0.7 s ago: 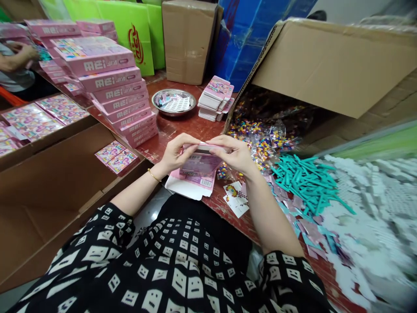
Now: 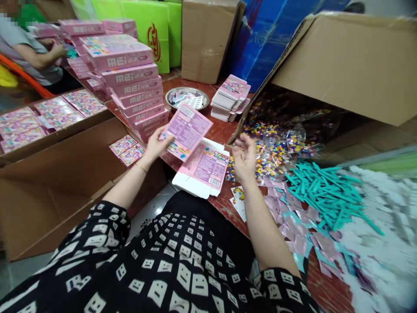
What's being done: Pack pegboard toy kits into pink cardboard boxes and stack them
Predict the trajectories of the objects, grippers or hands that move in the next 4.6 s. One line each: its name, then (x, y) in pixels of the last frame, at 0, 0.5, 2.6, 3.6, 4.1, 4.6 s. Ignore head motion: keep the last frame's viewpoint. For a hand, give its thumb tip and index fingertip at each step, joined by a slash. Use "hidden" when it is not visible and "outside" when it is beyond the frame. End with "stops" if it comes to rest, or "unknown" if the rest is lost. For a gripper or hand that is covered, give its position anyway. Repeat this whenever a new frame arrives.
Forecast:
pink cardboard kit box: (186, 131) (164, 141) (155, 129) stops
pink cardboard kit box: (205, 167) (201, 168) (213, 156) (216, 158) (209, 142) (220, 183)
left hand: (176, 141)/(171, 131) (173, 150)/(173, 141) (211, 151)/(202, 139) (207, 155)/(212, 148) (191, 135)/(193, 127) unknown
right hand: (231, 150)/(235, 137) (209, 163)/(214, 157) (223, 155)/(226, 144) (224, 156)/(216, 147) (228, 175)/(237, 149) (239, 179)/(229, 180)

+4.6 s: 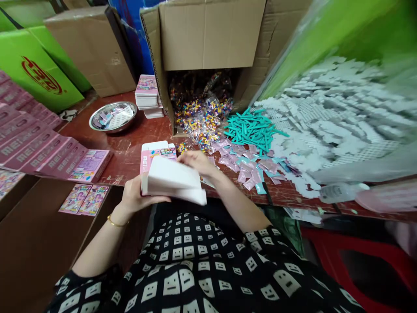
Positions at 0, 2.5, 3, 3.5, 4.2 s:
pink cardboard kit box: (171, 177) (150, 173) stops
clear bag of colorful beads: hidden (195, 179) (199, 196) (200, 191) (209, 179)
white pegboard with pattern card: hidden hidden (306, 171) (295, 168) (271, 142)

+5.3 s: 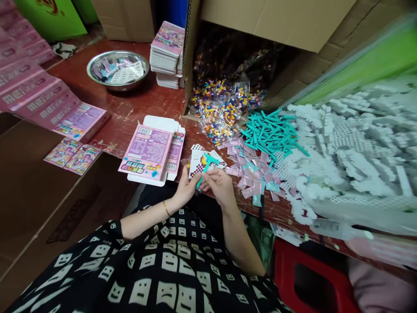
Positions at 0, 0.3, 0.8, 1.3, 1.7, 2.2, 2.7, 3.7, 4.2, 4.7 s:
pink cardboard kit box: (148, 151) (148, 151) (148, 151) (148, 154) (152, 155) (147, 140) (144, 148) (134, 136) (148, 134) (106, 124)
pink cardboard kit box: (175, 153) (175, 153) (175, 153) (175, 153) (175, 153) (175, 153) (175, 153) (175, 153) (175, 153) (155, 154)
clear bag of colorful beads: (190, 170) (189, 177) (185, 191) hidden hidden hidden hidden hidden hidden hidden
white pegboard with pattern card: (205, 165) (194, 165) (185, 164) (175, 115) (148, 123) hidden hidden hidden hidden hidden
teal plastic tweezers: (206, 169) (188, 176) (193, 167) (173, 113) (156, 120) hidden hidden hidden hidden hidden
left hand: (202, 173)/(196, 165) (195, 180)/(186, 163) (184, 173)/(185, 158) (159, 149)/(140, 125) (155, 152)/(135, 131) (141, 141)/(116, 120) (128, 147)/(127, 134) (132, 138)/(132, 127) (147, 160)/(130, 140) unknown
right hand: (201, 175)/(207, 177) (190, 173)/(199, 173) (194, 155)/(207, 142) (170, 109)/(178, 105) (146, 128)/(149, 120) (149, 141)/(149, 127) (157, 145)/(164, 129) (155, 138)/(150, 121) (171, 129)/(174, 114) (157, 131)/(163, 128)

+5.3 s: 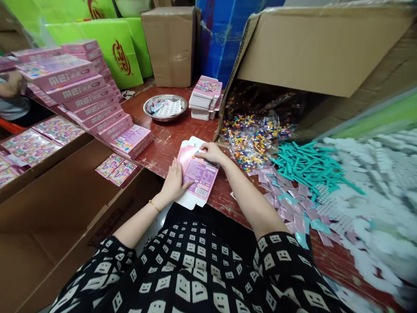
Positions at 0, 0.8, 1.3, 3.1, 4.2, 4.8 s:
pink cardboard kit box: (197, 173) (198, 144) (197, 152) (185, 197) (194, 173) (193, 174)
white pegboard with pattern card: hidden hidden hidden (254, 192) (254, 192) (243, 188)
left hand: (195, 181)/(183, 161) (194, 148)/(172, 122) (191, 151)/(176, 142) (179, 184)/(182, 177) (202, 166)/(195, 159) (210, 153)/(202, 138)

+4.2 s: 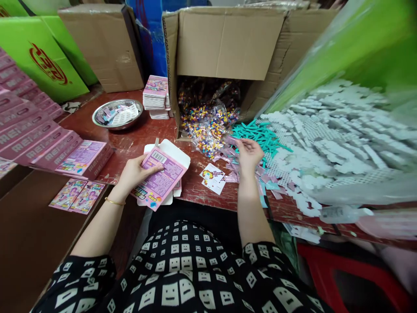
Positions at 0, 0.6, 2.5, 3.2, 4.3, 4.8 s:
pink cardboard kit box: (158, 176) (159, 177) (152, 176) (152, 176) (153, 178) (140, 167)
white pegboard with pattern card: (212, 176) (212, 174) (209, 165) (203, 173) (169, 149) (145, 130)
teal plastic tweezers: hidden hidden hidden (240, 139) (170, 151) (163, 132)
left hand: (163, 167)/(157, 161) (170, 152)/(159, 139) (216, 171)/(211, 167) (208, 174)/(206, 170) (163, 175)/(145, 159) (149, 158)/(133, 151)
right hand: (228, 142)/(229, 140) (212, 175)/(219, 169) (209, 166)/(209, 161) (236, 138)/(235, 136) (165, 147)/(171, 143) (165, 119)/(164, 111)

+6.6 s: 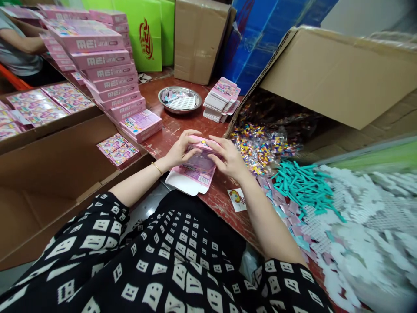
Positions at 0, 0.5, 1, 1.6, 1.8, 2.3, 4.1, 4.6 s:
pink cardboard kit box: (202, 152) (206, 138) (141, 117) stops
pink cardboard kit box: (193, 175) (193, 175) (194, 167) (197, 166) (208, 161) (211, 143) (201, 138) (205, 187)
left hand: (200, 153)/(199, 141) (186, 161)/(177, 143) (152, 128)/(134, 115) (186, 153)/(182, 141) (204, 169)/(200, 156) (204, 151)/(193, 123) (169, 123)/(169, 114) (201, 184)/(198, 161)
right hand: (208, 155)/(203, 143) (227, 138)/(223, 134) (198, 158)/(197, 156) (197, 151)/(206, 149) (214, 136)/(217, 142) (218, 148)/(228, 130) (224, 162)/(222, 149) (223, 167)/(208, 175)

